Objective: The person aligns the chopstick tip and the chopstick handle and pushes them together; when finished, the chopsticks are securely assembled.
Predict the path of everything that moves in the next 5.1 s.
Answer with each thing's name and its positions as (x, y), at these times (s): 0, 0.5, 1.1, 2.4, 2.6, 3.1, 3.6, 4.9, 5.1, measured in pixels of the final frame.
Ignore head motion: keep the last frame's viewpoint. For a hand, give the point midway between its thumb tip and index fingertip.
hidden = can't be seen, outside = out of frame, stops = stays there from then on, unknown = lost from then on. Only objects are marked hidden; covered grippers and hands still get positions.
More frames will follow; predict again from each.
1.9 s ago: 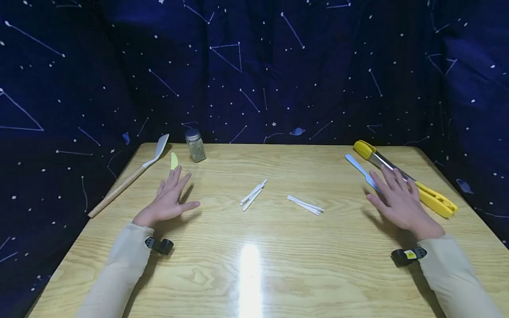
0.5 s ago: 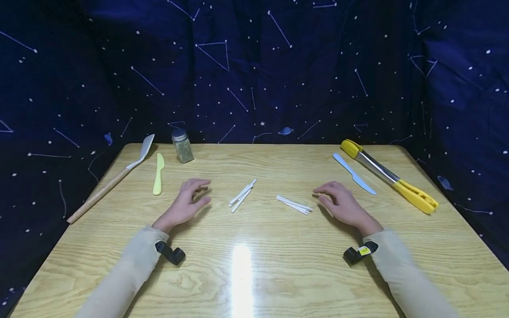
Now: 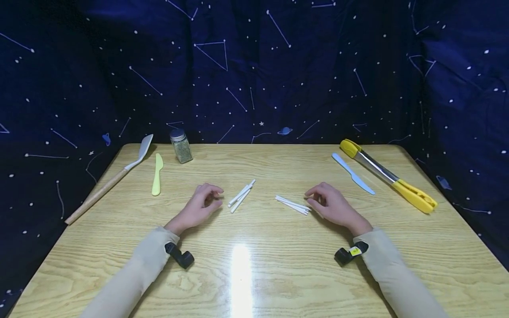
white chopstick handle: (239, 194) (239, 194) (243, 194) (240, 188) (242, 190) (244, 189) (248, 192) (252, 194) (253, 197)
white chopstick tip: (294, 203) (294, 203) (294, 204) (307, 186) (307, 187) (301, 189) (294, 188) (287, 190) (288, 191)
left hand: (228, 197) (236, 199) (237, 202) (232, 191) (233, 192) (235, 193) (240, 196) stops
right hand: (312, 199) (305, 203) (303, 207) (308, 191) (306, 191) (301, 191) (294, 190) (288, 193) (288, 194)

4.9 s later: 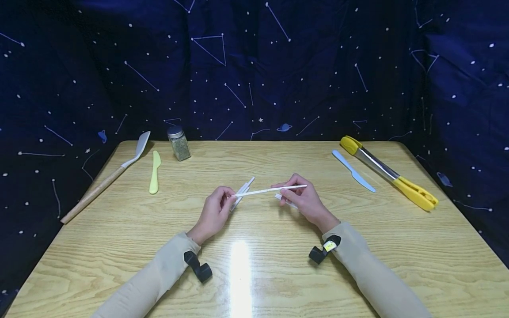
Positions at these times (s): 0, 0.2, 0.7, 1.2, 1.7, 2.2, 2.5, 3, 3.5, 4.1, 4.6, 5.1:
white chopstick handle: (251, 193) (252, 195) (253, 194) (254, 195) (255, 196) (261, 208) (265, 221) (263, 233) (260, 229) (235, 203) (206, 197) (193, 202)
white chopstick tip: (287, 188) (288, 189) (288, 189) (288, 189) (288, 189) (288, 182) (280, 185) (270, 192) (267, 189) (240, 170) (212, 171) (198, 175)
left hand: (241, 196) (241, 196) (242, 197) (244, 198) (244, 201) (260, 218) (268, 222) (271, 223) (267, 221) (242, 197) (214, 192) (204, 196)
right hand: (288, 191) (288, 192) (288, 192) (288, 193) (288, 192) (288, 187) (281, 190) (272, 196) (276, 195) (284, 190) (289, 192) (293, 190)

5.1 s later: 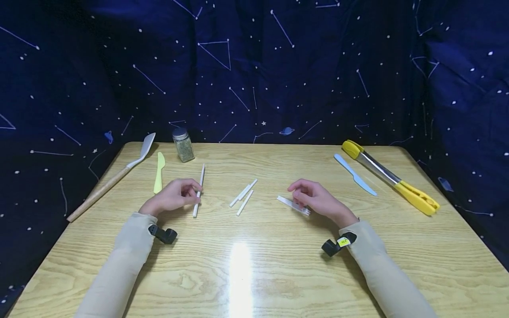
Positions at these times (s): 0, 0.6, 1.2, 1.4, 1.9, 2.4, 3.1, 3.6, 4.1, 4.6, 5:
white chopstick handle: (239, 197) (239, 197) (239, 197) (239, 197) (239, 197) (239, 197) (239, 197) (240, 195) (239, 189) (248, 188) (252, 190)
white chopstick tip: (293, 204) (293, 204) (293, 204) (293, 204) (293, 204) (293, 204) (293, 204) (292, 203) (291, 202) (295, 198) (297, 187)
left hand: (207, 197) (203, 195) (205, 190) (206, 187) (217, 187) (229, 195) (238, 208) (236, 206) (235, 201) (243, 199) (246, 200)
right hand: (296, 192) (297, 191) (299, 193) (299, 194) (300, 195) (301, 199) (301, 204) (302, 206) (302, 206) (304, 202) (303, 191)

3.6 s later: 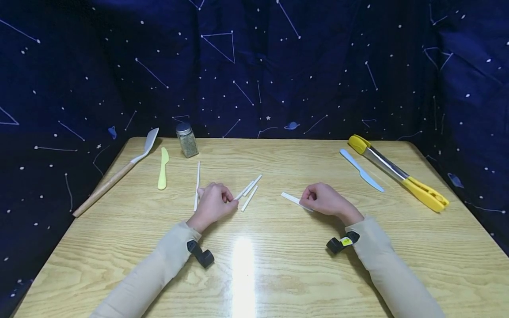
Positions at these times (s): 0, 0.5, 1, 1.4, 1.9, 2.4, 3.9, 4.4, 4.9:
white chopstick handle: (244, 192) (243, 186) (253, 184) (257, 186) (261, 192) (262, 195) (266, 199) stops
white chopstick tip: (297, 200) (297, 199) (300, 194) (302, 183) (311, 179) (304, 183) (301, 185) (298, 188) (300, 184)
left hand: (240, 202) (240, 197) (248, 196) (250, 197) (254, 201) stops
right hand: (308, 203) (308, 203) (310, 198) (308, 187) (312, 179) (304, 184) (303, 187) stops

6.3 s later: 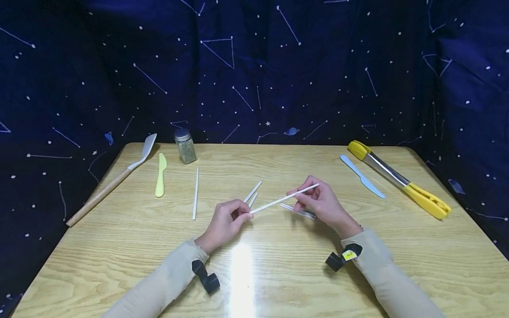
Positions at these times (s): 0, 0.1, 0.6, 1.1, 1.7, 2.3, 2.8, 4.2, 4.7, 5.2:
white chopstick handle: (267, 206) (267, 206) (269, 204) (270, 218) (267, 240) (259, 229) (241, 212) (207, 201) (203, 202) (192, 197)
white chopstick tip: (302, 191) (303, 191) (305, 189) (299, 192) (289, 203) (273, 191) (245, 176) (208, 176) stops
left hand: (257, 214) (256, 214) (259, 213) (271, 226) (278, 234) (269, 224) (250, 209) (216, 196) (213, 197) (202, 193)
right hand: (301, 193) (301, 194) (304, 192) (301, 195) (291, 206) (296, 204) (301, 201) stops

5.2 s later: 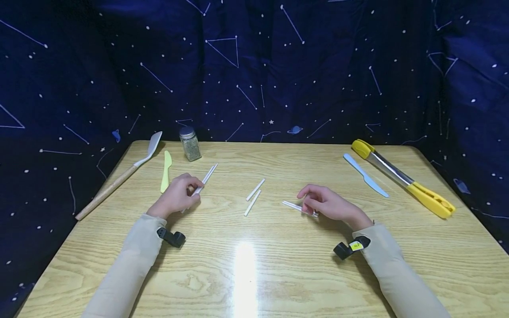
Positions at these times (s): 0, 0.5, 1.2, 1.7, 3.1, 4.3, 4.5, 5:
left hand: (206, 190) (206, 189) (205, 182) (204, 187) (211, 179) (252, 213) stops
right hand: (306, 200) (307, 199) (309, 201) (309, 200) (312, 198) (308, 208) stops

